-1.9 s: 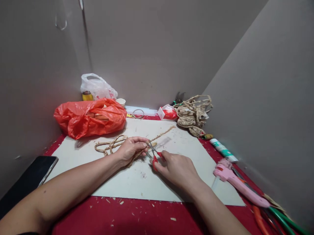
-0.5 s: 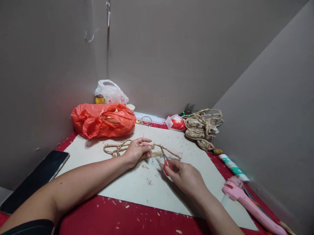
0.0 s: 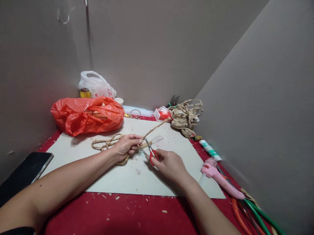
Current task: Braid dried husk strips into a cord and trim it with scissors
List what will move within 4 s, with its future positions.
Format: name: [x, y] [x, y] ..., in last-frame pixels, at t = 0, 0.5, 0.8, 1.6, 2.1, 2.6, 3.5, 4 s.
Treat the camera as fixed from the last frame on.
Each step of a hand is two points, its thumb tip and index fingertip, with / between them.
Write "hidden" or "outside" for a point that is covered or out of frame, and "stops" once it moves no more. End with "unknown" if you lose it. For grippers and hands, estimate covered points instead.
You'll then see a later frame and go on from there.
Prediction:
small red-handled scissors: [151, 151] [150, 153] [152, 152] [151, 153] [151, 152] [152, 152] [179, 139] [174, 142]
braided husk cord: [130, 147] [130, 148] [128, 147] [132, 149] [132, 149] [132, 149] [147, 154] [148, 156]
left hand: [143, 143]/[142, 141] [139, 140]/[139, 143] [135, 138]/[137, 139] [144, 143]/[143, 144] [144, 142]/[143, 142] [144, 143]/[145, 143] [152, 153]/[153, 155] [157, 152]/[156, 156]
right hand: [152, 157]/[158, 164] [151, 160]/[158, 166] [153, 160]/[160, 167] [152, 159]/[158, 161] [153, 158]/[160, 162] [154, 158]/[159, 164] [175, 137]/[173, 141] [165, 142]/[165, 151]

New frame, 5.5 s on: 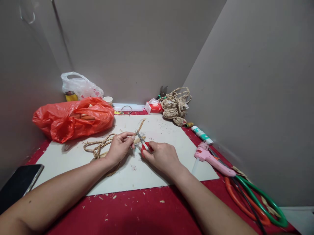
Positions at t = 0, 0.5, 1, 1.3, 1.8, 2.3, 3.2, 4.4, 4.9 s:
left hand: [135, 137]/[136, 136] [136, 135]/[136, 136] [136, 135]/[136, 135] [135, 134]/[134, 135] [135, 134]/[137, 139] [139, 137]/[138, 148] [140, 139]/[141, 135] [136, 135]/[133, 136] [137, 137]/[137, 136]

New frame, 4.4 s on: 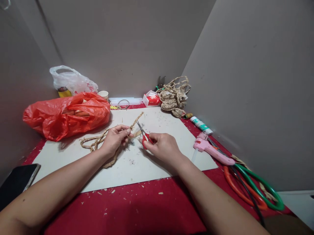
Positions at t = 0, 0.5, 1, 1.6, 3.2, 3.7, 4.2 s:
small red-handled scissors: [144, 134] [141, 136] [143, 137] [140, 138] [150, 130] [159, 126] [165, 122]
braided husk cord: [123, 137] [123, 140] [121, 141] [122, 142] [123, 140] [132, 140] [133, 143]
left hand: [132, 130]/[129, 131] [133, 131]/[133, 130] [131, 132]/[133, 131] [132, 133]/[133, 130] [133, 132]/[134, 130] [140, 140]/[142, 142] [140, 139]/[144, 141]
right hand: [145, 141]/[152, 148] [143, 143]/[150, 144] [145, 142]/[150, 148] [141, 144]/[148, 145] [144, 132]/[152, 144] [151, 126]/[153, 132] [158, 122]/[159, 127]

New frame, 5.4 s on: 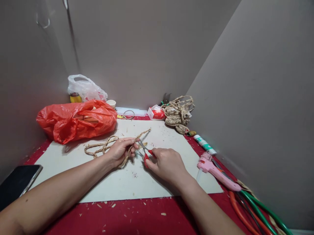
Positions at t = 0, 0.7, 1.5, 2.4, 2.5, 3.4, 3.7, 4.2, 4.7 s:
small red-handled scissors: [145, 150] [145, 151] [145, 151] [154, 143] [157, 142] [168, 139] [165, 140] [150, 149] [147, 152]
braided husk cord: [129, 150] [129, 152] [128, 152] [129, 153] [131, 153] [139, 152] [137, 160] [125, 148] [127, 149]
left hand: [136, 142]/[139, 142] [137, 144]/[139, 142] [138, 146]/[139, 143] [138, 144]/[139, 142] [139, 143]/[141, 142] [149, 152]/[150, 149] [149, 153]/[153, 155] [139, 145]/[138, 145] [141, 145]/[140, 145]
right hand: [149, 159]/[155, 160] [149, 157]/[154, 158] [147, 157]/[153, 162] [153, 148]/[159, 159] [153, 144]/[161, 156] [160, 140]/[160, 146] [156, 145]/[156, 149] [147, 154]/[155, 160] [150, 159]/[156, 160]

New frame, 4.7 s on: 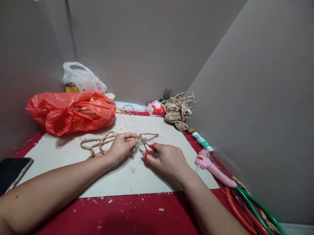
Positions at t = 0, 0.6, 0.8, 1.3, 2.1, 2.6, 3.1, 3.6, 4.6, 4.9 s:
left hand: [141, 140]/[140, 140] [140, 139]/[138, 140] [140, 138]/[140, 138] [141, 140]/[139, 138] [139, 139]/[134, 136] [139, 140]/[136, 139] [136, 142]/[138, 143] [135, 140]/[137, 141] [133, 140]/[137, 143] [134, 137]/[136, 139]
right hand: [149, 154]/[155, 155] [150, 153]/[154, 159] [151, 152]/[155, 159] [149, 153]/[157, 161] [149, 153]/[158, 161] [150, 154]/[158, 161] [148, 155]/[156, 161] [151, 154]/[156, 163] [150, 156]/[157, 164] [151, 153]/[160, 163]

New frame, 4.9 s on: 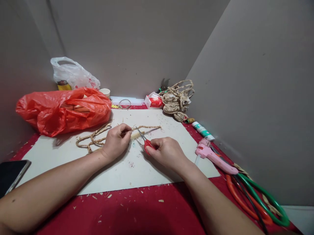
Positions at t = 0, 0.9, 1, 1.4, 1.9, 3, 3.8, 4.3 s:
small red-handled scissors: [146, 141] [148, 139] [148, 136] [155, 131] [162, 125] [143, 137] [150, 134] [143, 143]
braided husk cord: [123, 136] [123, 136] [123, 135] [132, 137] [137, 147] [123, 139] stops
left hand: [130, 132]/[132, 134] [135, 131]/[136, 128] [137, 134]/[137, 130] [135, 135]/[135, 143] [146, 145]/[145, 149] [135, 133]/[136, 130] [138, 136]/[140, 131] [136, 135]/[135, 133]
right hand: [148, 147]/[157, 156] [149, 143]/[159, 151] [149, 141]/[158, 151] [150, 135]/[161, 145] [155, 128]/[157, 134] [147, 146]/[152, 150] [149, 139]/[155, 148] [145, 150]/[150, 150]

